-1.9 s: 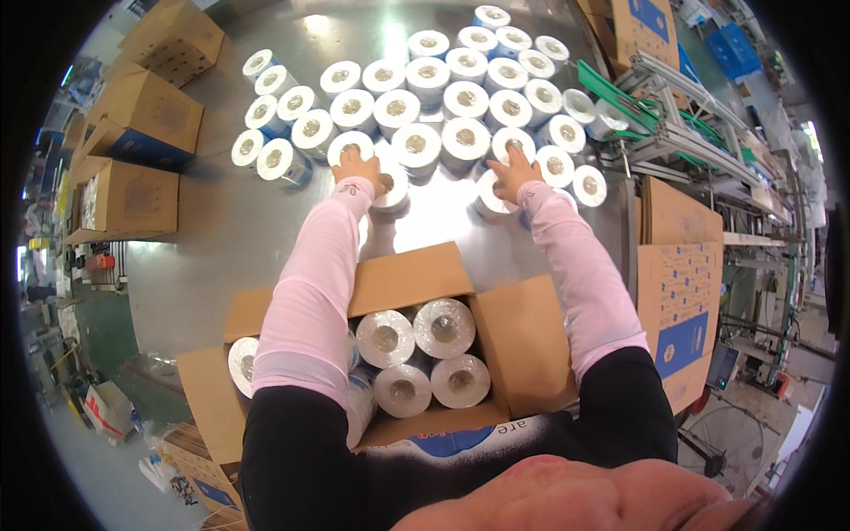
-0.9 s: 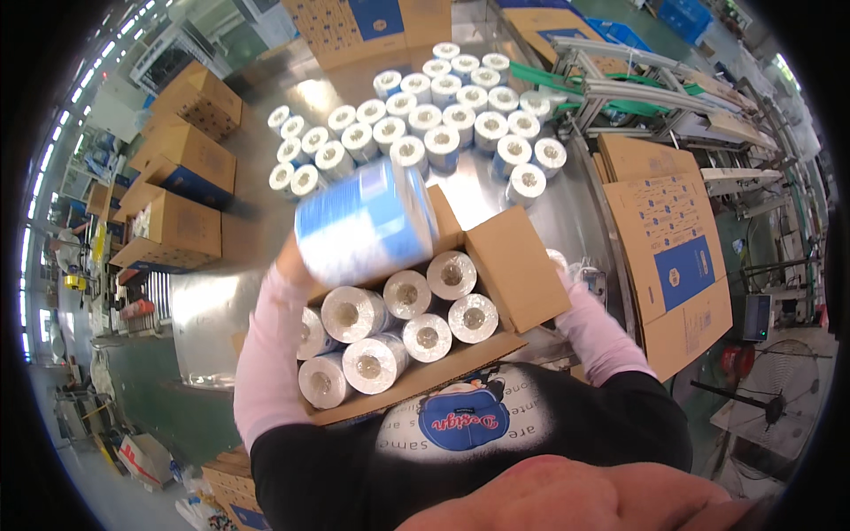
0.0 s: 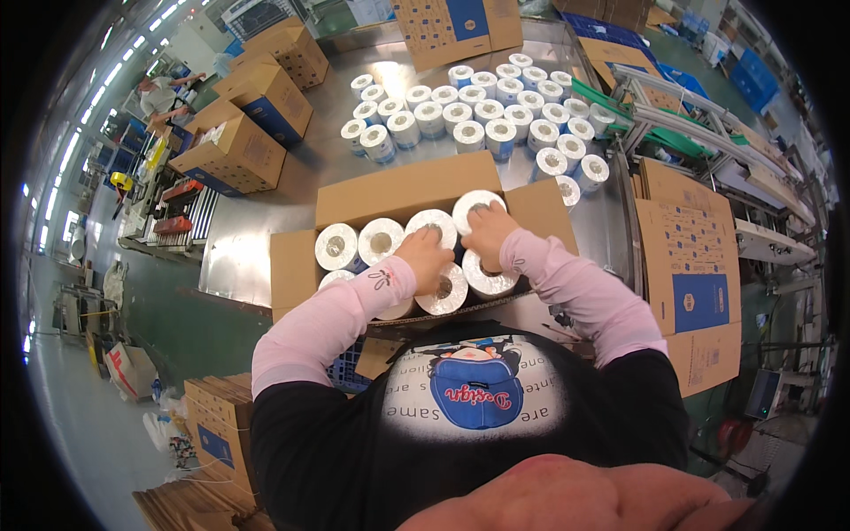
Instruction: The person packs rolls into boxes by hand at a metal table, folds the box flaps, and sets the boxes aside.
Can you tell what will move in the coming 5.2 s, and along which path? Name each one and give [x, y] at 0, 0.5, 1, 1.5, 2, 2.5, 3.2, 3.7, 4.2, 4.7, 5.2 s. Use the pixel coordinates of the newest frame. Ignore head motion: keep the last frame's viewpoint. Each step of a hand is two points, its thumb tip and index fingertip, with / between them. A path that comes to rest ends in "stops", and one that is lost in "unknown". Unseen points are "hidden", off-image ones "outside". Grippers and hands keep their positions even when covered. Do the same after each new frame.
brown and blue cardboard box: [418, 252] [423, 243] [432, 233] [433, 260] [356, 242] [265, 201] [232, 195] stops
brown and blue cardboard box: [691, 289] [691, 289] [691, 289] [691, 289] [691, 289] [691, 289] [691, 289] [691, 289] [689, 293] [697, 284] [646, 175]
pair of wrapped paper rolls: [436, 260] [399, 246] hidden hidden hidden hidden hidden hidden hidden hidden hidden
left hand: [437, 278]/[447, 256] [295, 263]/[277, 254] [391, 260]/[376, 214] [392, 235]/[387, 214] [427, 295]/[423, 248] [266, 223]/[240, 223] [387, 316]/[385, 305] [383, 316]/[378, 308] [383, 314]/[380, 310] [394, 313]/[392, 310] [390, 302]/[386, 303]
right hand: [490, 259]/[478, 249] [580, 229]/[584, 221] [469, 174]/[476, 167] [516, 263]/[509, 246] [442, 248]/[449, 228] [424, 302]/[423, 293] [583, 327]/[604, 324] [655, 352]/[670, 359] [657, 377]/[650, 382] [688, 377]/[684, 374] [565, 290]/[561, 266]

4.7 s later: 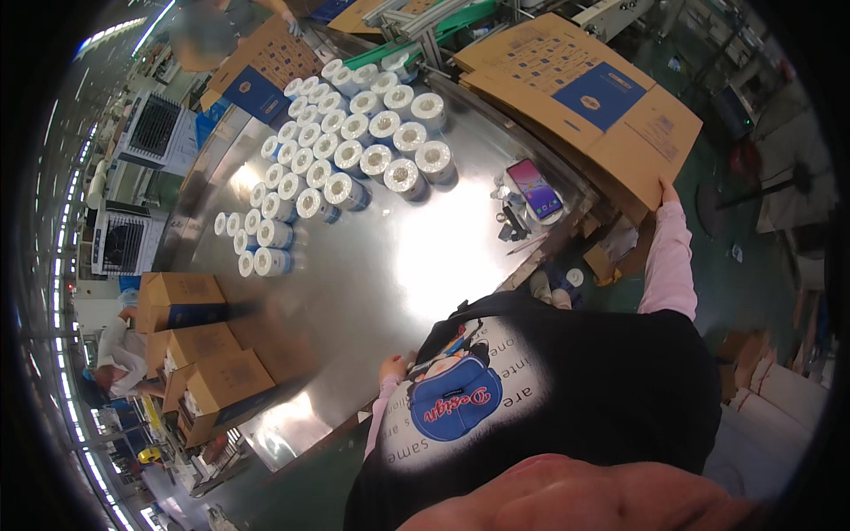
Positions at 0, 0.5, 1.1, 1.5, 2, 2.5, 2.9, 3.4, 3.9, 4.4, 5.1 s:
brown and blue cardboard box: [588, 101] [448, 86] [340, 341] [344, 307] [298, 332] [277, 306] [334, 321] [334, 319] [391, 237] [287, 359] [319, 353]
left hand: [402, 358]/[400, 357] [393, 353]/[392, 355] [206, 368]/[211, 349] [205, 342]/[199, 350] [221, 369]/[197, 391] [214, 389]/[208, 381] [306, 417]/[310, 406] [227, 365]/[217, 363] [291, 352]/[291, 343] [282, 350]/[276, 318] [256, 393]/[265, 405]
right hand: [658, 172]/[652, 172] [473, 236]/[453, 220] [445, 284]/[427, 282] [373, 325]/[324, 284] [337, 295]/[301, 287] [322, 317]/[350, 296] [372, 330]/[369, 323] [310, 297]/[309, 250] [463, 134]/[459, 126] [384, 234]/[382, 239] [371, 249]/[343, 225]

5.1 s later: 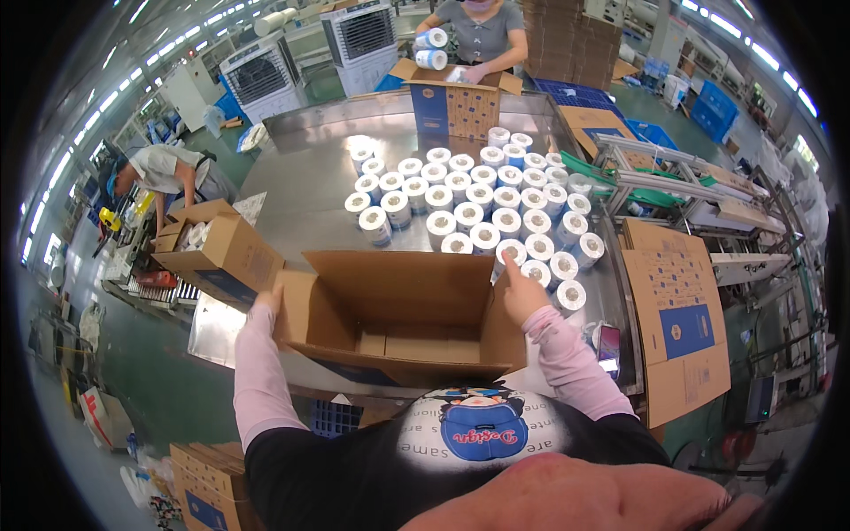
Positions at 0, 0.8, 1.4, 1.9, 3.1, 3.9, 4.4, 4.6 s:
brown and blue cardboard box: [405, 319] [453, 310] [459, 322] [460, 345] [471, 331] stops
pair of wrapped paper rolls: hidden hidden [466, 254] [466, 254] [473, 213] [482, 344] [471, 343] [471, 343]
pair of wrapped paper rolls: hidden hidden hidden [560, 272] [550, 268] [508, 335] stops
pair of wrapped paper rolls: hidden hidden hidden hidden hidden [595, 280] [583, 297] [586, 300]
left hand: [279, 286]/[271, 300] [366, 285]/[352, 257] [374, 266]/[366, 264] [389, 310]/[381, 305] [448, 215]/[444, 211] [483, 362]/[487, 352] [502, 263]/[496, 250] [514, 266]/[500, 253]
right hand: [510, 292]/[505, 257] [533, 284]/[544, 257] [529, 258]/[543, 251] [501, 299]/[505, 292] [566, 259]/[565, 254] [530, 304]/[521, 285] [579, 314]/[571, 296] [584, 321]/[573, 299]

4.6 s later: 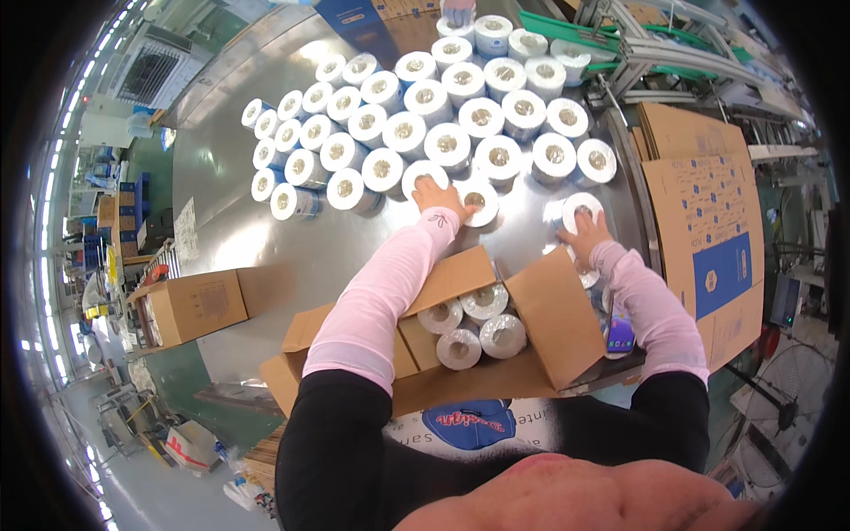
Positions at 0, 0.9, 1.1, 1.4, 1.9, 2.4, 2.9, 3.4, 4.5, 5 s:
pair of wrapped paper rolls: [450, 192] [331, 408] [319, 433] [320, 409] [345, 384] hidden hidden hidden hidden hidden
pair of wrapped paper rolls: [582, 236] [418, 327] [410, 403] [382, 361] [391, 361] [391, 361] [391, 361] [391, 361] hidden hidden
pair of wrapped paper rolls: hidden [348, 207] [348, 207] [348, 207] [348, 207] [348, 207] [399, 183] [369, 194] [331, 381] [331, 381]
pair of wrapped paper rolls: hidden hidden hidden hidden hidden [500, 184] [504, 198] [539, 228] [371, 361] [371, 361]
left hand: [470, 208]/[446, 191] [308, 414]/[307, 391] [319, 446]/[314, 428] [330, 423]/[328, 408] [355, 361]/[362, 340] [436, 212]/[425, 186] [429, 183]/[397, 177] [377, 185]/[372, 176] [313, 209]/[318, 188] [338, 201]/[334, 188]
right hand: [582, 265]/[564, 232] [479, 327]/[439, 309] [431, 420]/[416, 410] [389, 379]/[379, 366] [418, 320]/[396, 298] [502, 243]/[503, 216] [490, 208]/[500, 191] [531, 247]/[536, 231] [416, 313]/[396, 295] [570, 181]/[576, 165]

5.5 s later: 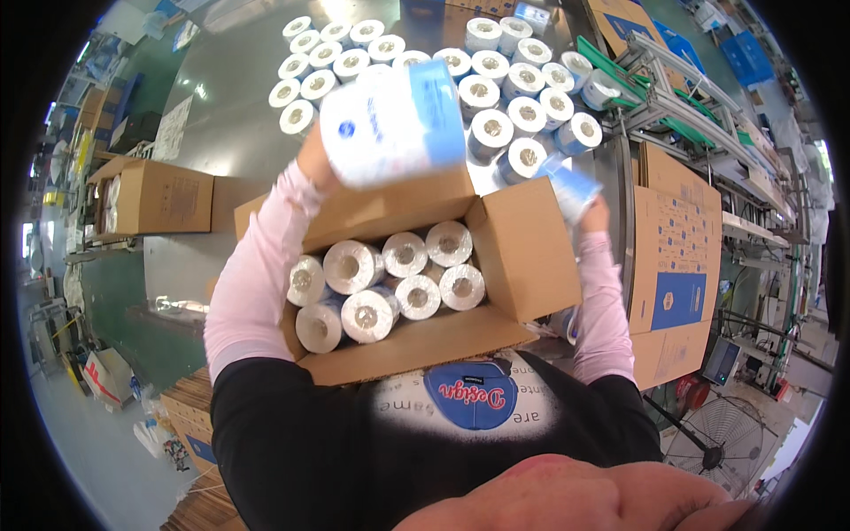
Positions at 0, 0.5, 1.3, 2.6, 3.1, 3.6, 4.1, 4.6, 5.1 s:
pair of wrapped paper rolls: [392, 126] [403, 288] [401, 289] [401, 289] [401, 289] [401, 289] [401, 289] [401, 289] hidden
pair of wrapped paper rolls: [568, 190] [456, 277] [451, 268] [451, 268] [451, 268] [451, 268] [451, 268] [451, 268] hidden
pair of wrapped paper rolls: [448, 116] [448, 116] [455, 121] [290, 325] [275, 309] stops
pair of wrapped paper rolls: hidden [518, 174] [504, 139] [342, 310] [355, 303] stops
pair of wrapped paper rolls: hidden hidden hidden hidden [369, 100] [365, 102] [375, 130] [399, 303] [402, 359]
pair of wrapped paper rolls: hidden hidden hidden [536, 111] [536, 111] [536, 113] [540, 119] [547, 133] [470, 285]
left hand: [384, 132]/[393, 99] [406, 319]/[417, 293] [469, 133]/[459, 115] [289, 332]/[292, 312] [392, 109]/[367, 100] [368, 115]/[359, 106] [384, 127]/[369, 119] [372, 279]/[377, 248] [301, 316]/[284, 268]
right hand: [576, 192]/[576, 187] [456, 297]/[442, 283] [503, 151]/[493, 140] [344, 336]/[314, 317] [489, 208]/[493, 177] [524, 116]/[536, 107] [496, 230]/[508, 220] [572, 137]/[556, 121] [473, 311]/[465, 299]

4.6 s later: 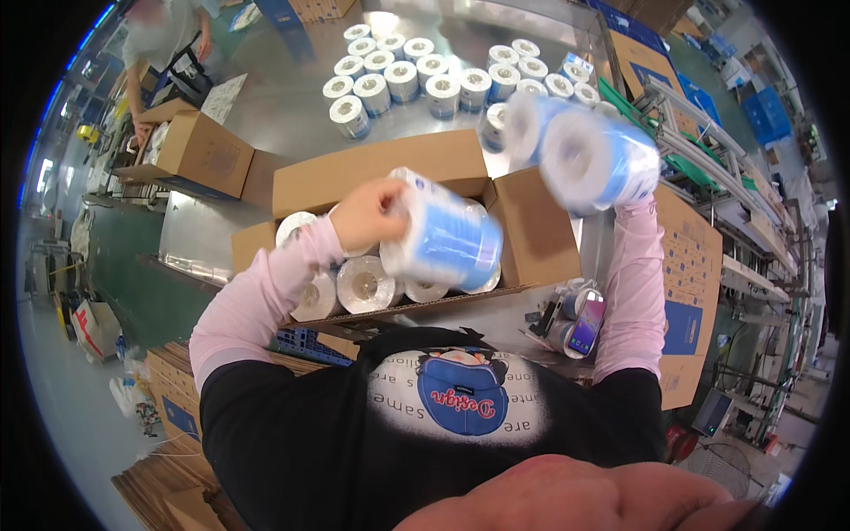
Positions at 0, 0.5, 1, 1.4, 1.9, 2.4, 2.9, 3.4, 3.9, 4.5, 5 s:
brown and blue cardboard box: [398, 232] [398, 232] [417, 255] [414, 254] [416, 273] [388, 245] [232, 167] [181, 142] stops
pair of wrapped paper rolls: [441, 232] [424, 298] [424, 298] [424, 298] hidden hidden hidden hidden hidden hidden hidden
pair of wrapped paper rolls: [578, 149] [489, 270] [501, 289] hidden hidden hidden hidden hidden hidden hidden hidden
left hand: [413, 226]/[423, 204] [333, 254]/[334, 204] [276, 262]/[265, 243] [355, 335]/[333, 303] [360, 242]/[332, 202] [423, 295]/[427, 253] [253, 158]/[228, 129] [332, 292]/[323, 271] [335, 301]/[333, 294] [332, 301]/[329, 298] [318, 298]/[317, 294]
right hand: [597, 153]/[587, 139] [489, 292]/[483, 281] [563, 260]/[562, 271] [462, 210]/[469, 211] [497, 293]/[494, 279] [514, 279]/[529, 261] [194, 338]/[172, 312] [167, 505]/[142, 490] [201, 530]/[173, 513] outside [481, 301]/[465, 271]

